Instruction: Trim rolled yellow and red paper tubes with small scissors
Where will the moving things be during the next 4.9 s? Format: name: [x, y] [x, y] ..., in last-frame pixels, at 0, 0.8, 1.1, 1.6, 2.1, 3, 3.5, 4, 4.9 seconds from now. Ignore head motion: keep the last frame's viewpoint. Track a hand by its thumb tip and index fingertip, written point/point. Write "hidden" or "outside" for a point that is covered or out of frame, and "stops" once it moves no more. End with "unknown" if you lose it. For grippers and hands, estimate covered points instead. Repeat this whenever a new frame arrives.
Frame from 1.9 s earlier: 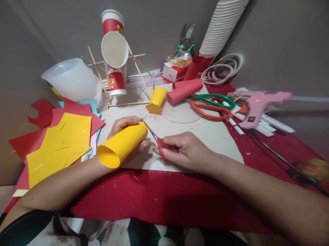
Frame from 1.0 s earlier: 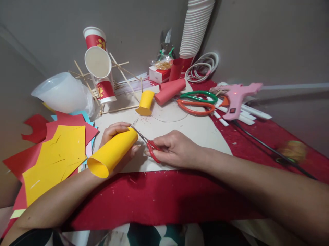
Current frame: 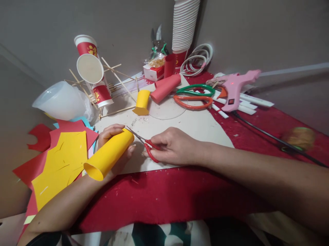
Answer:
yellow paper tube: [109, 154] [108, 150] [107, 150] [109, 151] [110, 152] [110, 152] [110, 152] [110, 150] [119, 124]
small red-handled scissors: [144, 142] [144, 142] [144, 141] [144, 140] [144, 140] [144, 140] [144, 140] [144, 140] [146, 131]
left hand: [135, 147]/[120, 132] [135, 146]/[121, 131] [134, 147]/[120, 131] [136, 146]/[122, 132] [135, 143]/[123, 131] [137, 144]/[123, 132] [136, 144]/[124, 132] [137, 144]/[123, 131] [132, 133]/[123, 123]
right hand: [145, 153]/[165, 155] [144, 153]/[163, 157] [145, 153]/[161, 157] [146, 151]/[163, 156] [147, 150]/[164, 153] [147, 151]/[165, 153] [147, 151]/[165, 154] [147, 149]/[162, 156] [150, 140]/[161, 147]

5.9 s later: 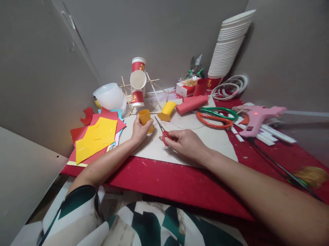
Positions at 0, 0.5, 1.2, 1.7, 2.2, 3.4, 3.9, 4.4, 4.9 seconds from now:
yellow paper tube: [147, 120] [146, 123] [146, 123] [147, 123] [143, 118] [190, 115] [175, 102] [142, 108] [150, 99]
small red-handled scissors: [163, 131] [165, 132] [165, 130] [165, 129] [172, 123] [222, 105] [220, 101] [211, 104] [210, 102]
left hand: [152, 119]/[147, 117] [155, 124]/[149, 120] [158, 124]/[153, 120] [159, 125]/[152, 121] [150, 114]/[148, 117] [196, 103]/[197, 107] [179, 87]/[176, 99] [151, 107]/[144, 104] [158, 102]/[151, 97]
right hand: [163, 137]/[168, 145] [165, 140]/[169, 147] [164, 138]/[170, 145] [164, 136]/[171, 145] [166, 124]/[177, 138] [247, 96]/[209, 107] [244, 91]/[204, 106] [227, 93]/[196, 109] [220, 94]/[198, 109]

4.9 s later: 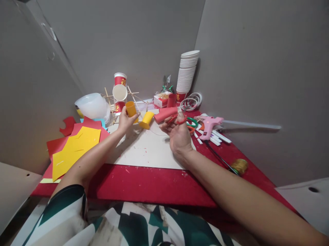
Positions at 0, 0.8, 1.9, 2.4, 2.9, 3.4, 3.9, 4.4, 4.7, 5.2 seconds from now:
yellow paper tube: [132, 111] [152, 101] [152, 104] stops
yellow paper tube with flat base: [147, 120] [147, 120] [149, 117] [137, 116] [138, 133] [137, 137] [134, 133] [141, 138] [142, 136] [135, 142]
small red-handled scissors: [176, 116] [178, 112] [172, 115] [170, 116] [160, 120] [158, 120] [156, 119] [161, 120] [167, 125] [148, 146]
left hand: [139, 113]/[133, 109] [155, 97]/[153, 96] [153, 122]/[149, 111] [143, 122]/[139, 111] [143, 142]/[136, 124] [142, 145]/[136, 125] [138, 141]/[136, 127] [141, 144]/[140, 135] [146, 147]/[144, 138] [146, 154]/[148, 140]
right hand: [182, 111]/[169, 121] [175, 113]/[165, 122] [171, 115]/[162, 124] [167, 118]/[159, 127] [160, 124]/[149, 131] [158, 125]/[146, 129] [156, 125]/[144, 129] [156, 128]/[147, 128] [160, 139]/[150, 127] [143, 161]/[135, 141]

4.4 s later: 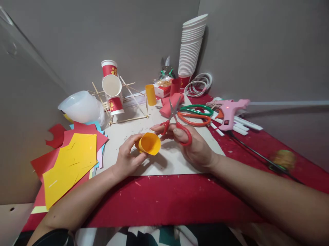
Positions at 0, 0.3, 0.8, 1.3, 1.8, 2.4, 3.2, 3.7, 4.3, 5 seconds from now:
yellow paper tube with flat base: [148, 143] [146, 141] [134, 155] [133, 153] [129, 151] [125, 139] [128, 144] [139, 148] [151, 132] [159, 126]
small red-handled scissors: [173, 115] [191, 124] [164, 158] [170, 151] [168, 153] [177, 134] [199, 159] [164, 124] [171, 118] [172, 117]
left hand: [148, 150]/[145, 138] [155, 153]/[151, 140] [157, 162]/[156, 143] [156, 158]/[154, 145] [153, 158]/[152, 142] [136, 138]/[130, 124] [135, 134]/[139, 132] [142, 137]/[147, 140] [145, 141]/[147, 134] [148, 141]/[149, 137]
right hand: [169, 128]/[155, 129] [184, 148]/[161, 128] [160, 180]/[143, 152] [165, 178]/[145, 147] [162, 180]/[145, 146] [163, 152]/[155, 129] [184, 184]/[160, 145] [156, 137]/[153, 142] [164, 125]/[158, 136] [167, 121]/[156, 130]

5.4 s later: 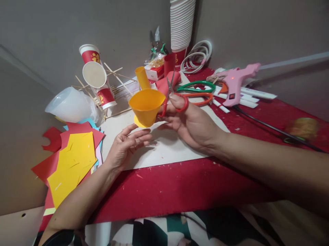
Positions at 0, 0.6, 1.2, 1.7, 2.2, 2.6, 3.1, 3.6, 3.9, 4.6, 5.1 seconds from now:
yellow paper tube with flat base: [147, 109] [153, 96] [147, 108] [139, 142] [117, 129] [114, 140] [114, 147] [112, 147] [111, 146] [111, 143] [121, 142]
small red-handled scissors: [170, 92] [178, 86] [178, 88] [162, 109] [156, 117] [150, 135] [148, 134] [148, 132] [147, 132] [151, 136] [153, 134]
left hand: [142, 139]/[140, 127] [131, 146]/[146, 127] [138, 130]/[139, 130] [139, 132]/[141, 129] [124, 128]/[123, 127] [123, 130]/[126, 124] [126, 130]/[129, 123] [123, 136]/[125, 129] [126, 135]/[127, 133] [125, 134]/[126, 132] [124, 131]/[130, 127]
right hand: [167, 94]/[157, 108] [179, 81]/[160, 104] [174, 89]/[159, 107] [152, 126]/[149, 129] [147, 133]/[154, 137] [147, 145]/[157, 142] [150, 146]/[161, 143] [152, 147]/[165, 143] [151, 146]/[165, 145] [149, 153]/[169, 150] [146, 153]/[170, 153]

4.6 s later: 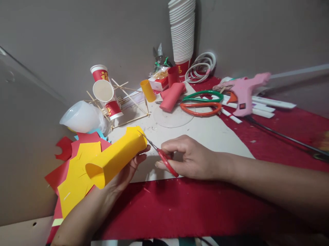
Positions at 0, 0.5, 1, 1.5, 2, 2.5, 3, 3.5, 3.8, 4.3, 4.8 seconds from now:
yellow paper tube with flat base: [118, 156] [129, 154] [128, 153] [129, 155] [126, 152] [115, 137] [146, 149] [136, 153] stops
small red-handled scissors: [157, 149] [159, 148] [160, 149] [161, 148] [159, 148] [155, 150] [160, 133] [158, 141] [151, 175] stops
left hand: [131, 148]/[132, 145] [130, 144]/[136, 139] [130, 146]/[138, 138] [130, 141]/[139, 137] [133, 150]/[137, 143] [128, 138]/[129, 138] [143, 154]/[142, 157] [114, 138]/[123, 135] [157, 184]/[164, 171] [152, 173]/[157, 175] [155, 175]/[159, 173]
right hand: [155, 167]/[176, 165] [152, 167]/[177, 168] [152, 166]/[178, 167] [154, 166]/[178, 166] [153, 166]/[174, 166] [150, 164]/[165, 165] [150, 144]/[168, 150] [159, 153]/[175, 156] [156, 182]/[171, 180] [160, 181]/[167, 182] [160, 186]/[161, 187]

